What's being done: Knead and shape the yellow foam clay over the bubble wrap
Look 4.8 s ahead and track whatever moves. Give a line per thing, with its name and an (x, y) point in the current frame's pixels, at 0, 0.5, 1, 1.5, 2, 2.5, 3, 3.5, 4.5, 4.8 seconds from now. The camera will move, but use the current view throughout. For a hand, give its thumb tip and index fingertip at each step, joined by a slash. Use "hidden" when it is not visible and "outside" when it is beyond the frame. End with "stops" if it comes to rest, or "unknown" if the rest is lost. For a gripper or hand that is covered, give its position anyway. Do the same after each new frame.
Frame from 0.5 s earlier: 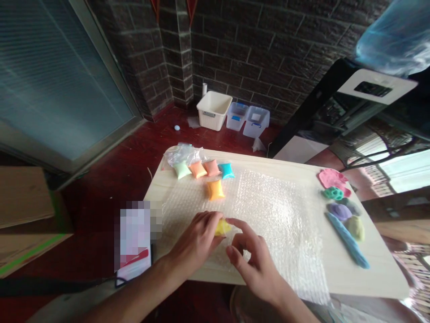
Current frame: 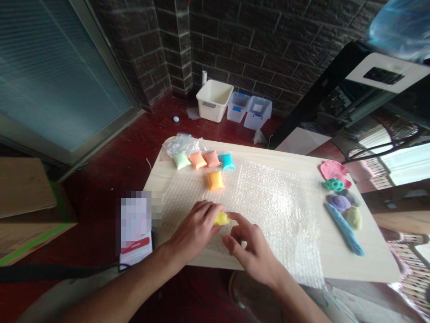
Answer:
yellow foam clay packet: (221, 218) (221, 228) (223, 228) (223, 227) (219, 221) (216, 224) (216, 228) (216, 229) (223, 216) (221, 221)
left hand: (217, 221)/(226, 213) (213, 224)/(226, 219) (217, 220)/(223, 225) (215, 225)/(224, 228) (215, 224)/(228, 203) (218, 229)/(227, 203) (223, 234)/(227, 212) (223, 233)/(225, 206) (227, 220)/(232, 208) (227, 222)/(234, 213)
right hand: (224, 237)/(221, 215) (223, 243)/(214, 219) (228, 250)/(210, 223) (216, 252)/(206, 230) (224, 236)/(221, 216) (225, 240)/(219, 220) (222, 251)/(214, 226) (220, 255)/(211, 225) (236, 222)/(223, 213) (234, 220)/(229, 220)

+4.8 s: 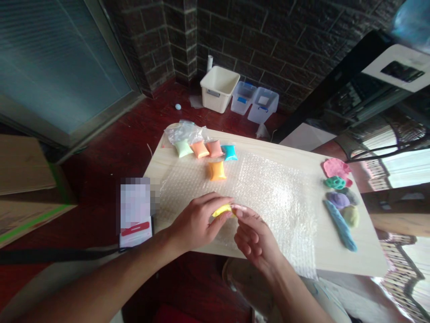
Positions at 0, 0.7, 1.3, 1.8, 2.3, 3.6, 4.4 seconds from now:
left hand: (228, 212)/(236, 203) (229, 210)/(229, 206) (228, 202)/(221, 219) (225, 200)/(222, 216) (231, 212)/(232, 205) (222, 191)/(218, 204) (216, 189)/(224, 190)
right hand: (236, 210)/(229, 209) (235, 212)/(236, 217) (245, 209)/(234, 213) (240, 213)/(231, 219) (240, 208)/(235, 210) (225, 230)/(220, 210) (221, 232)/(217, 205)

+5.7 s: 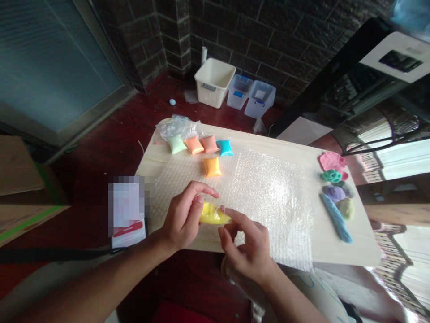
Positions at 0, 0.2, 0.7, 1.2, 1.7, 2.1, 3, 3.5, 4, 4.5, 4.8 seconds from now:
yellow foam clay packet: (214, 214) (215, 207) (220, 208) (218, 207) (222, 211) (213, 218) (214, 217) (217, 210) stops
left hand: (203, 196)/(213, 195) (203, 197)/(214, 195) (208, 210)/(223, 204) (221, 215)/(231, 193) (217, 212)/(231, 189) (213, 221)/(207, 221) (214, 221)/(212, 214) (223, 216)/(215, 209) (204, 203)/(211, 209) (206, 205)/(212, 210) (210, 213)/(221, 206)
right hand: (222, 232)/(221, 212) (224, 229)/(228, 206) (228, 219)/(231, 204) (225, 226)/(222, 205) (220, 239)/(211, 212) (215, 241)/(206, 217) (213, 238)/(210, 216) (224, 226)/(219, 207) (220, 224)/(215, 211) (218, 227)/(211, 209) (217, 227)/(213, 207)

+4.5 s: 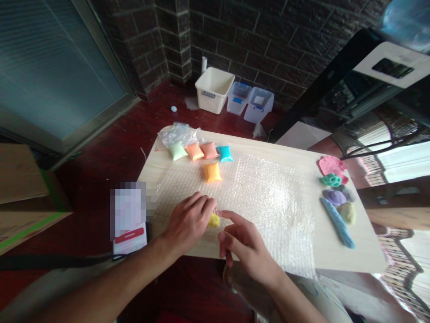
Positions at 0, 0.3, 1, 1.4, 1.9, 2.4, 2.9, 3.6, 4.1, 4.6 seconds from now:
yellow foam clay packet: (214, 219) (217, 217) (214, 224) (211, 222) (224, 235) (223, 219) (213, 212) (229, 207) stops
left hand: (206, 210)/(212, 216) (210, 219)/(221, 212) (210, 223)/(206, 228) (205, 217)/(206, 220) (208, 222)/(216, 221) (222, 230)/(223, 206) (216, 219)/(215, 208) (225, 204)/(234, 201) (223, 208)/(230, 202) (227, 211)/(234, 204)
right hand: (218, 232)/(212, 215) (217, 233)/(213, 212) (220, 247)/(211, 222) (215, 251)/(211, 220) (224, 268)/(215, 233) (243, 230)/(243, 233) (220, 225)/(221, 229) (238, 216)/(235, 222) (238, 229)/(231, 220) (239, 216)/(238, 225)

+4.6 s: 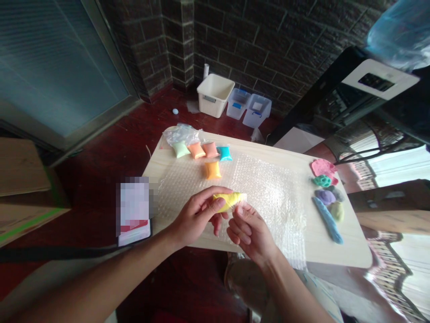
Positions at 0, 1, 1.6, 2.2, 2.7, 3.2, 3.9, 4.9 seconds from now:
yellow foam clay packet: (228, 199) (222, 198) (221, 196) (222, 204) (225, 193) (229, 187) (225, 192) (229, 200)
left hand: (227, 201)/(233, 197) (216, 194)/(223, 189) (222, 198)/(223, 189) (229, 207)/(228, 199) (213, 188)/(219, 184) (218, 188)/(214, 188) (217, 186)/(216, 185) (225, 195)/(225, 198)
right hand: (237, 206)/(236, 215) (233, 203)/(231, 203) (226, 206)/(226, 215) (231, 204)/(229, 203) (238, 194)/(237, 198) (241, 190)/(240, 194) (232, 199)/(233, 198) (226, 207)/(222, 192)

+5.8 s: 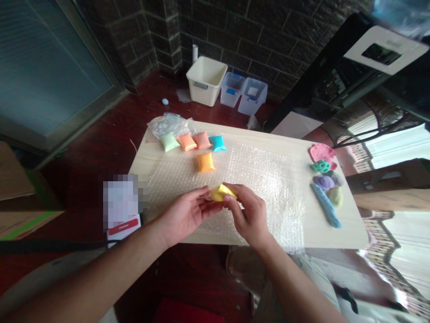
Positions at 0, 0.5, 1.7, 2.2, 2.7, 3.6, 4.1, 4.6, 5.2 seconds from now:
yellow foam clay packet: (222, 193) (220, 200) (216, 194) (219, 188) (214, 191) (215, 199) (211, 196) stops
left hand: (211, 189)/(217, 190) (221, 192)/(220, 193) (210, 184)/(211, 190) (210, 185)/(212, 189) (213, 183)/(212, 179) (228, 198)/(228, 201) (228, 208)/(217, 205) unknown
right hand: (225, 198)/(219, 186) (229, 191)/(226, 185) (224, 194)/(225, 195) (214, 203)/(214, 198) (217, 196)/(218, 187) (228, 193)/(221, 189) (222, 198)/(218, 193) (218, 200)/(215, 193) (223, 196)/(217, 201)

